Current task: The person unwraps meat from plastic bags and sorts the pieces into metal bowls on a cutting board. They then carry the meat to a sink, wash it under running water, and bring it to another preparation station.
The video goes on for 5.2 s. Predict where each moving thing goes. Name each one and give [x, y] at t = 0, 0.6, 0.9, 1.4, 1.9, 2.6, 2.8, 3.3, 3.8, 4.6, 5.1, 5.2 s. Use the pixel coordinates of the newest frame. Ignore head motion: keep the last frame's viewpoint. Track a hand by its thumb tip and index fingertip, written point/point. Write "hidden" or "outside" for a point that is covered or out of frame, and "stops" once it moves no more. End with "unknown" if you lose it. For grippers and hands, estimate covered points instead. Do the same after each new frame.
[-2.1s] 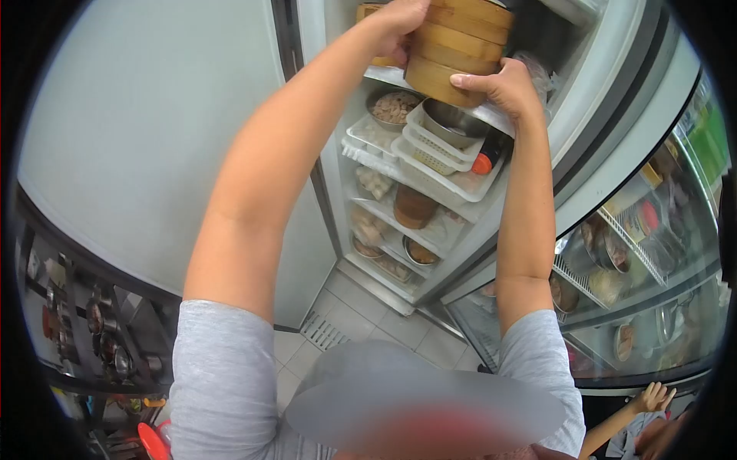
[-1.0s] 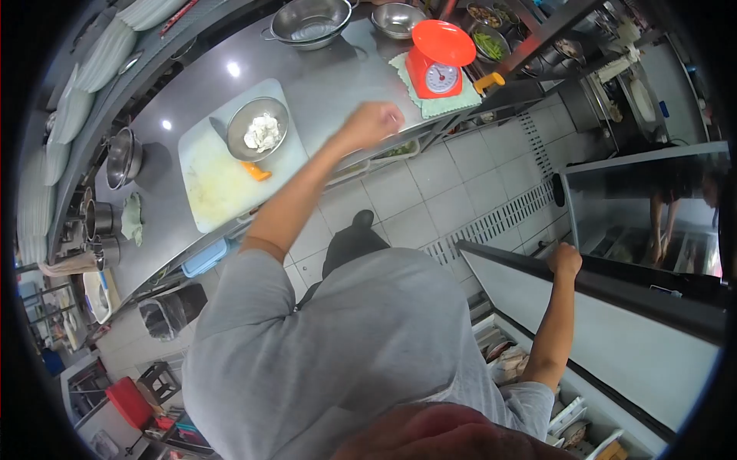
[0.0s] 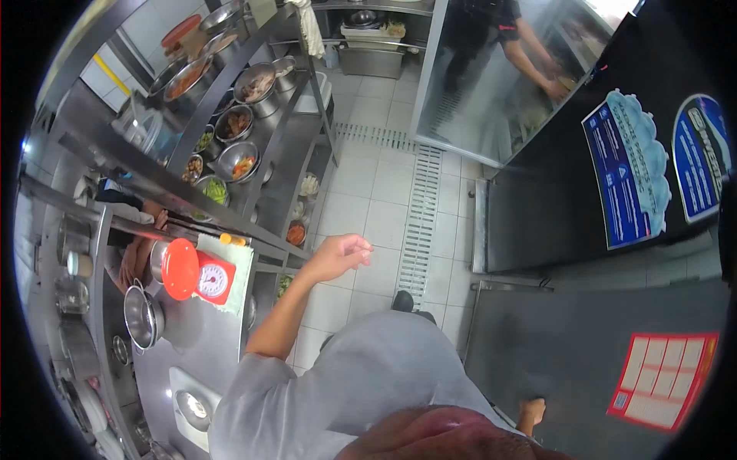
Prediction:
left hand: [367, 253]/[371, 250] [358, 111]/[360, 113] [364, 46]/[366, 47] [343, 19]/[345, 22] [326, 16]/[324, 20] [300, 2]/[300, 6] outside/[300, 3] outside outside unknown
right hand: [522, 403]/[531, 406] [479, 231]/[489, 237] [411, 80]/[410, 73] [379, 57]/[380, 60] [379, 52]/[380, 54] [351, 7]/[352, 9] outside/[358, 1] outside outside unknown

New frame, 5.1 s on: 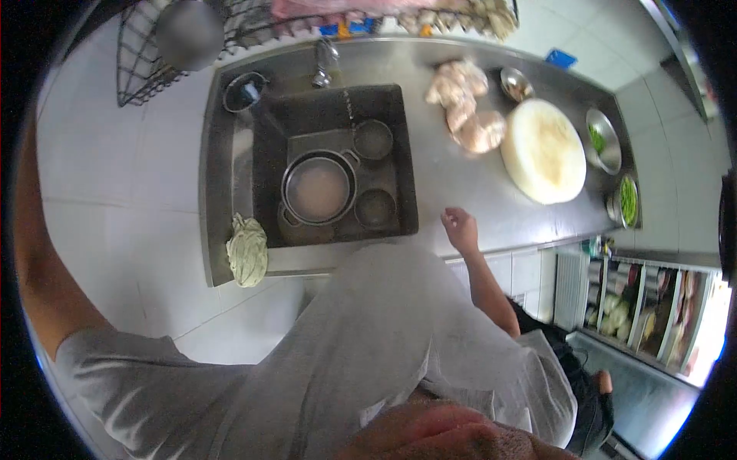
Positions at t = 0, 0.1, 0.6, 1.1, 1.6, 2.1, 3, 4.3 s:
empty steel bowl: hidden hidden hidden [444, 198] [423, 208] stops
plastic bag of pale meat: [455, 101] [455, 101] [455, 101] [455, 101] [455, 101] [455, 101] [455, 101] [460, 146]

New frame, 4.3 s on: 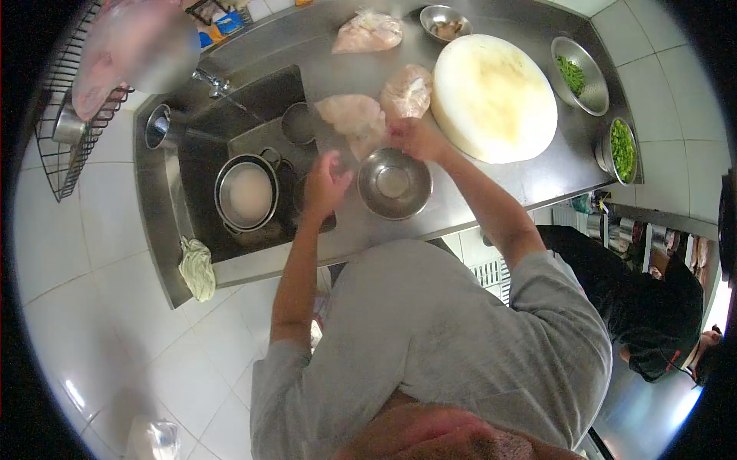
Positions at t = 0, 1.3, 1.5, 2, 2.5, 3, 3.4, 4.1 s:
empty steel bowl: [395, 183] [463, 172] [527, 139] [550, 95] stops
plastic bag of pale meat: [355, 122] [407, 115] [439, 114] [520, 119] [515, 126] [512, 128] [513, 130] [493, 117]
left hand: [351, 175]/[341, 156] [408, 75]/[408, 81] [436, 74]/[435, 78] [516, 90]/[503, 98] [525, 92]/[517, 102] [523, 98]/[516, 104] [508, 111]/[492, 90] [467, 95]/[449, 85]
right hand: [387, 139]/[390, 137] [497, 186]/[498, 184] [550, 165]/[547, 169] [567, 137]/[566, 131] [523, 117]/[523, 113] [513, 107]/[518, 105] [521, 118]/[529, 116] [525, 130]/[531, 131]

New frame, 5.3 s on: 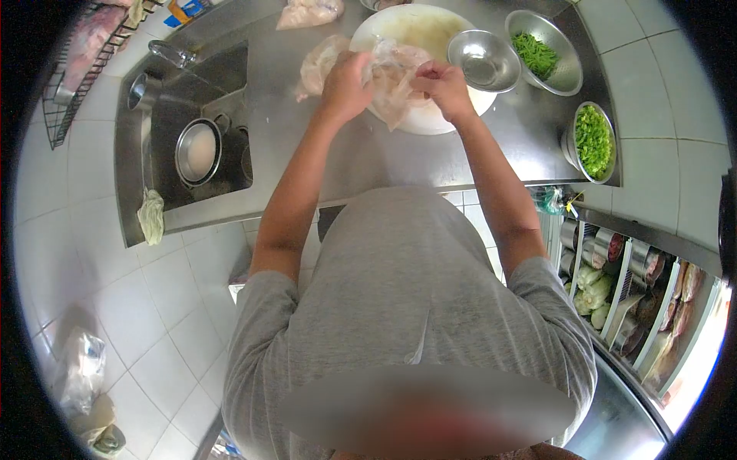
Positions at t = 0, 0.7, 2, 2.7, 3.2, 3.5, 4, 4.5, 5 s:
plastic bag of pale meat: [393, 80] [400, 81] [402, 80] [399, 84] [402, 82] [401, 84] [403, 83] [405, 82] [406, 88]
left hand: [372, 81]/[371, 57] [388, 81]/[385, 75] [403, 86]/[385, 58] [394, 84]/[386, 70] [391, 56]/[385, 49] [397, 76]/[383, 66] [390, 81]/[377, 71] [388, 64]/[383, 57] [391, 61]/[389, 61]
right hand: [413, 81]/[416, 80] [426, 82]/[425, 73] [412, 80]/[404, 54] [397, 59]/[403, 47] [415, 43]/[411, 46] [412, 58]/[402, 48] [415, 50]/[410, 44] [418, 51]/[406, 45] [402, 64]/[393, 55]

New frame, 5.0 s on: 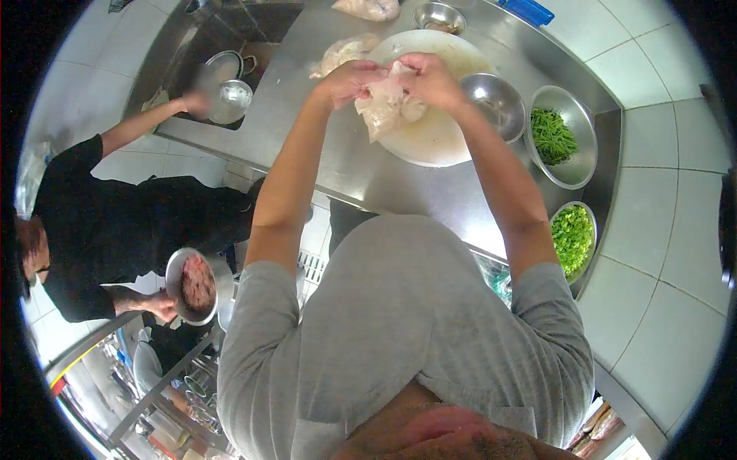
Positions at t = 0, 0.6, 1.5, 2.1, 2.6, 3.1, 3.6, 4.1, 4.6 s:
empty steel bowl: [492, 108] [492, 108] [492, 108] [492, 108] [492, 108] [492, 108] [492, 106] [455, 207] [456, 210]
plastic bag of pale meat: [389, 103] [393, 100] [394, 93] [394, 93] [397, 94] [415, 95] [397, 82] [377, 83] [388, 193]
left hand: [386, 73]/[389, 73] [377, 81]/[372, 64] [375, 59]/[377, 62] [383, 66]/[378, 68] [377, 62]/[377, 61] [419, 112]/[411, 99] [396, 76]/[392, 80] [384, 68]/[372, 66] [380, 183]/[373, 171]
right hand: [395, 80]/[394, 69] [419, 85]/[417, 73] [388, 95]/[390, 78] [411, 121]/[413, 103] [431, 121]/[437, 104] [418, 124]/[427, 108] [477, 139]/[493, 140] [419, 222]/[432, 232] [409, 233]/[422, 237]

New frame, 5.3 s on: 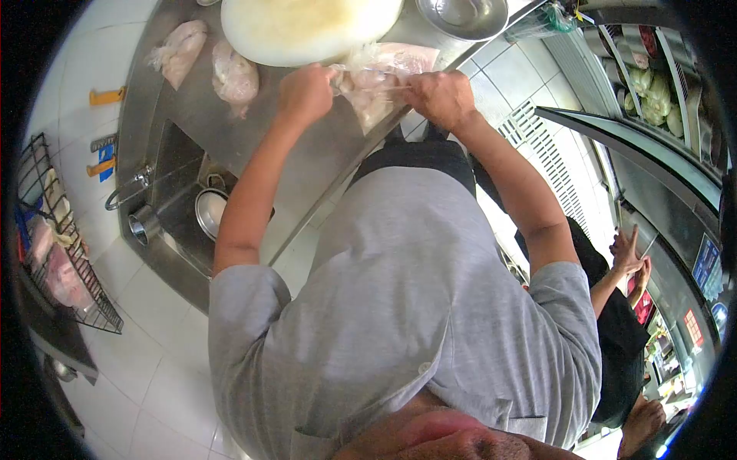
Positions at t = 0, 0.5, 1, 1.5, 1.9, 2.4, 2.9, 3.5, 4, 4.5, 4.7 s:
plastic bag of pale meat: [382, 80] [391, 78] [396, 77] [392, 81] [397, 78] [394, 90] [392, 88] [386, 88] [387, 89] [392, 82] [391, 80]
left hand: [319, 81]/[327, 73] [377, 84]/[377, 63] [375, 82]/[372, 65] [361, 90]/[359, 76] [363, 88]/[359, 66] [375, 88]/[373, 63] [366, 84]/[361, 65] [363, 71]/[362, 69] [370, 59]/[372, 69] [351, 88]/[340, 80] [351, 88]/[343, 82]
right hand: [401, 91]/[416, 87] [396, 78]/[407, 56] [397, 88]/[408, 56] [406, 78]/[400, 67] [373, 83]/[384, 49] [376, 89]/[368, 61] [391, 71]/[384, 56] [390, 74]/[386, 54] [376, 82]/[372, 58] [393, 74]/[400, 50] [415, 76]/[430, 64]

